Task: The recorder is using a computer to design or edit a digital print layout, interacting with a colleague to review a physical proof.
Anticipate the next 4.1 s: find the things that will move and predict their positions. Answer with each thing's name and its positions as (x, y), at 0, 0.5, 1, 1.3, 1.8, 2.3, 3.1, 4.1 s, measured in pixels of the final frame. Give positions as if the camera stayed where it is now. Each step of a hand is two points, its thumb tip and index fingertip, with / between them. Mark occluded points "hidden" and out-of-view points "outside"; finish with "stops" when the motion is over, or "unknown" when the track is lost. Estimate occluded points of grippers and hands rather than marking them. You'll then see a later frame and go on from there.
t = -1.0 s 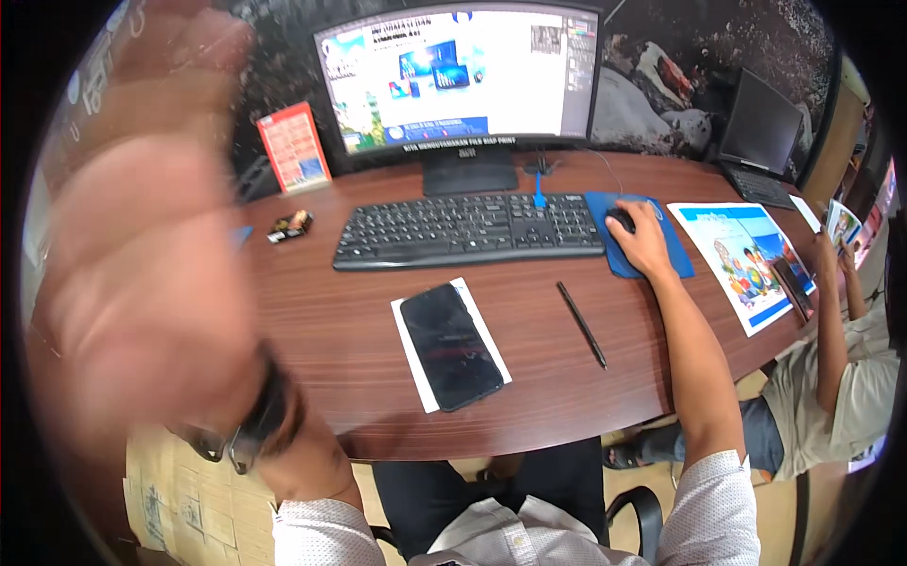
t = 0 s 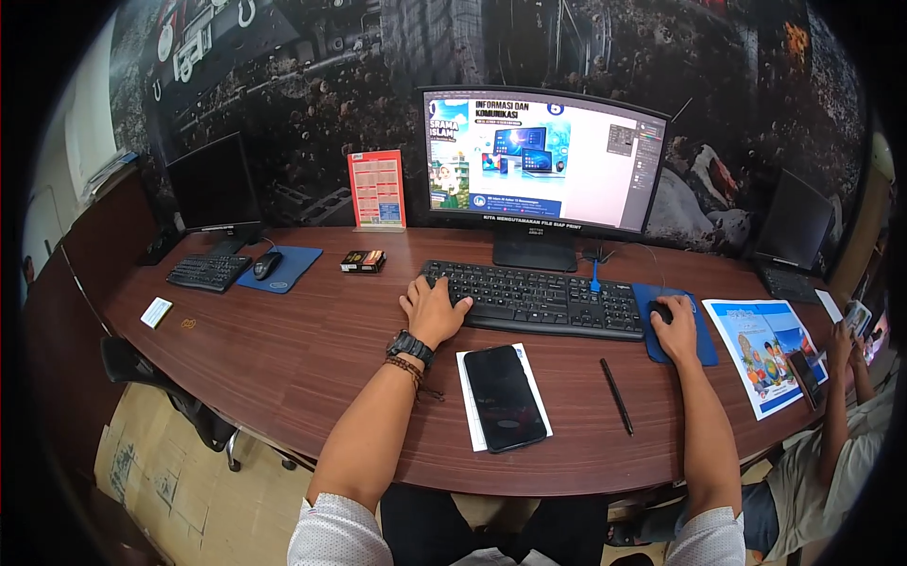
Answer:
left hand: (469, 302)/(441, 280) (474, 302)/(466, 294) (465, 302)/(452, 285) (469, 305)/(455, 287) (459, 303)/(446, 284) stops

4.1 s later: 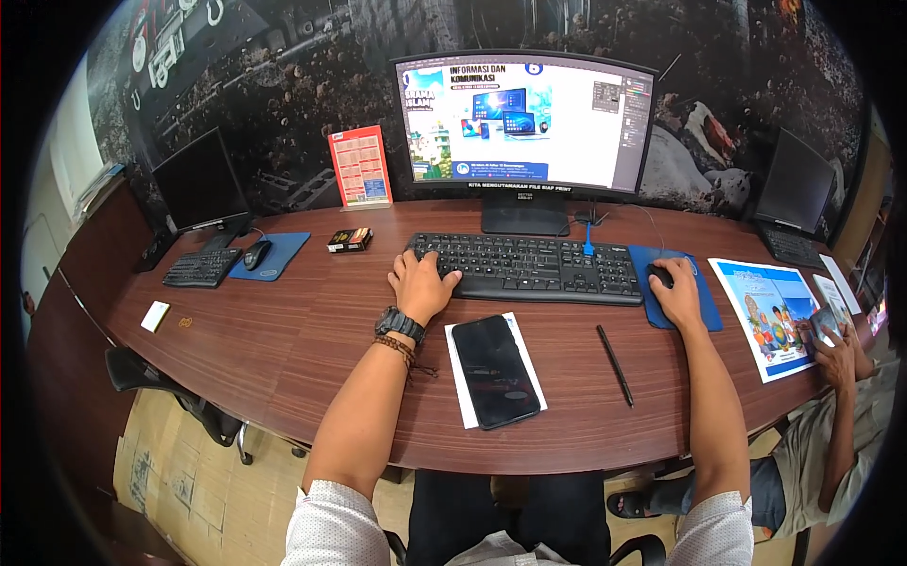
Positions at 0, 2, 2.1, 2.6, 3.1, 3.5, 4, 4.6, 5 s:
black wired computer mouse: (662, 276) (640, 270) (653, 263) (659, 277) (661, 276) (660, 275) (658, 277) (657, 277) (646, 273)
left hand: (456, 276)/(433, 257) (445, 275)/(427, 258) (439, 268)/(422, 252) (452, 279)/(433, 260) (455, 277)/(436, 259) (455, 278)/(436, 259) (453, 278)/(434, 259) (452, 279)/(433, 260) (432, 277)/(418, 257)
right hand: (655, 280)/(659, 264) (641, 275)/(648, 259) (640, 269)/(648, 255) (651, 281)/(657, 265) (653, 279)/(657, 263) (652, 280)/(658, 263) (651, 280)/(657, 263) (650, 281)/(656, 265) (637, 277)/(644, 261)

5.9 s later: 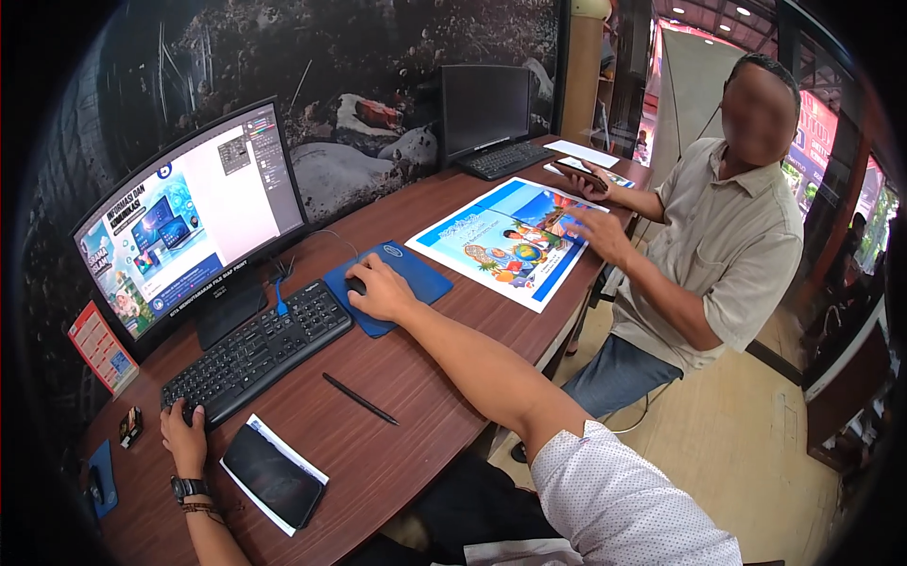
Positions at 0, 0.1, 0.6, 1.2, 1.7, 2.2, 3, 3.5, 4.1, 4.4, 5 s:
black wired computer mouse: (360, 287) (362, 286) (361, 287) (377, 279) (369, 281) stops
left hand: (196, 412)/(180, 402) (195, 412)/(180, 402) (199, 412)/(182, 401) (214, 401)/(195, 394) (200, 405)/(181, 398) (204, 405)/(184, 398) (194, 422)/(183, 393) (191, 420)/(181, 393) (201, 402)/(178, 395) (204, 402)/(181, 393) unknown

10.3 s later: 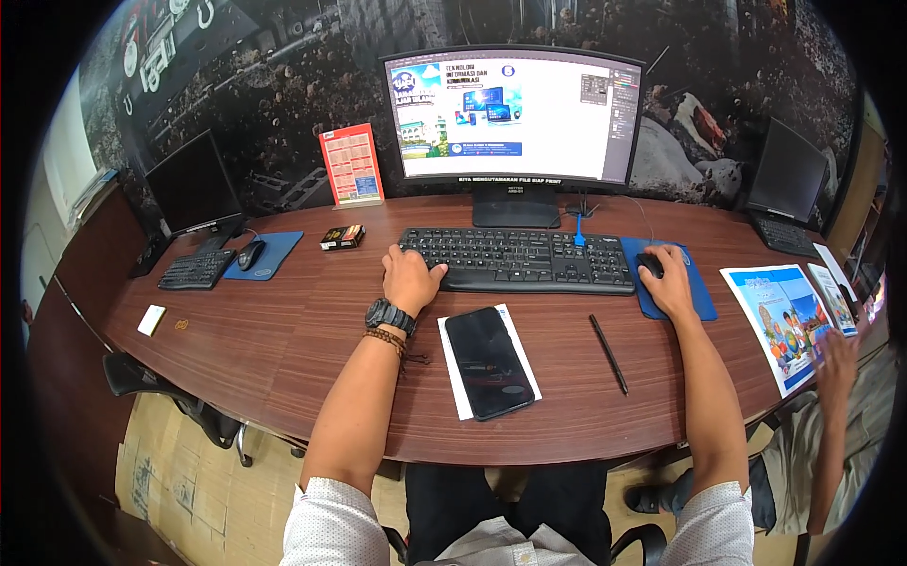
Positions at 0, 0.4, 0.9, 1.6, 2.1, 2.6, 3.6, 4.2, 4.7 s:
left hand: (443, 271)/(416, 267) (443, 268)/(418, 254) (442, 269)/(417, 251) (436, 268)/(414, 249) (429, 267)/(409, 249) (425, 266)/(407, 247) (434, 248)/(419, 229) outside unknown

